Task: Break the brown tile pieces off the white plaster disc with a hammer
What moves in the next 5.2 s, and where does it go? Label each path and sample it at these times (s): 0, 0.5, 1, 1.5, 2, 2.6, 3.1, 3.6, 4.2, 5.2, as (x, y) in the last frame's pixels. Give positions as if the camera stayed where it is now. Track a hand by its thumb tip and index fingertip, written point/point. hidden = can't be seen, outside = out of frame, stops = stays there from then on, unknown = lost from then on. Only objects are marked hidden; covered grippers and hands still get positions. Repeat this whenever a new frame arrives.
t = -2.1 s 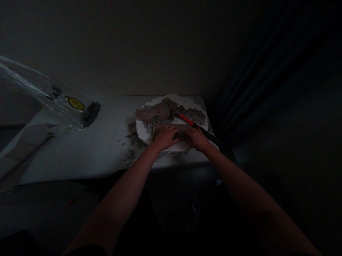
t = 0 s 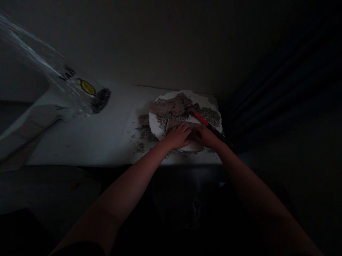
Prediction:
right hand: (195, 136)/(194, 136) (194, 135)/(194, 135) (193, 135)/(194, 135) (195, 136)/(193, 135) (196, 135)/(194, 135) (196, 136)/(194, 134) (195, 136)/(193, 133) (196, 135)/(194, 134) (194, 135)/(194, 134) (202, 126)/(201, 126)

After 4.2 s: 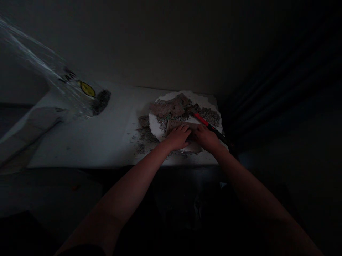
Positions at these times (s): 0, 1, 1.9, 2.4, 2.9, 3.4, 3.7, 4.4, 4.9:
thin metal nail: hidden (203, 123) (216, 150) (211, 151) (212, 157) (209, 158) (206, 160) stops
thin metal nail: hidden hidden hidden hidden hidden hidden (152, 141) (199, 153) (200, 155)
left hand: (189, 143)/(191, 133) (192, 138)/(191, 136) (215, 157)/(214, 150) (203, 152)/(204, 146) (155, 151)/(153, 151) (158, 147)/(157, 145) (156, 142)/(154, 145) (199, 155)/(199, 158) (202, 158)/(200, 161)
right hand: (194, 135)/(195, 134) (202, 126)/(201, 126) (223, 157)/(221, 152) (220, 159)/(219, 153) (220, 162)/(221, 156) (216, 162)/(215, 158) (214, 161)/(211, 156) (208, 157)/(207, 153) (209, 155)/(208, 151)

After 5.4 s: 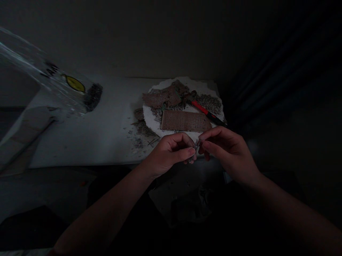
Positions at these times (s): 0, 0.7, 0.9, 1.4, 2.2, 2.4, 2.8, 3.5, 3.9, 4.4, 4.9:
thin metal nail: (199, 146) (213, 120) (214, 120) hidden hidden hidden hidden hidden hidden hidden hidden
left hand: (196, 151)/(193, 152) (153, 146)/(153, 146) (153, 143)/(153, 140) (190, 137)/(191, 130) stops
right hand: (204, 145)/(201, 141) (212, 118)/(213, 119) (214, 119)/(214, 120) (196, 128)/(196, 129) (194, 127)/(195, 128) (193, 127)/(196, 128) (194, 126)/(196, 128) stops

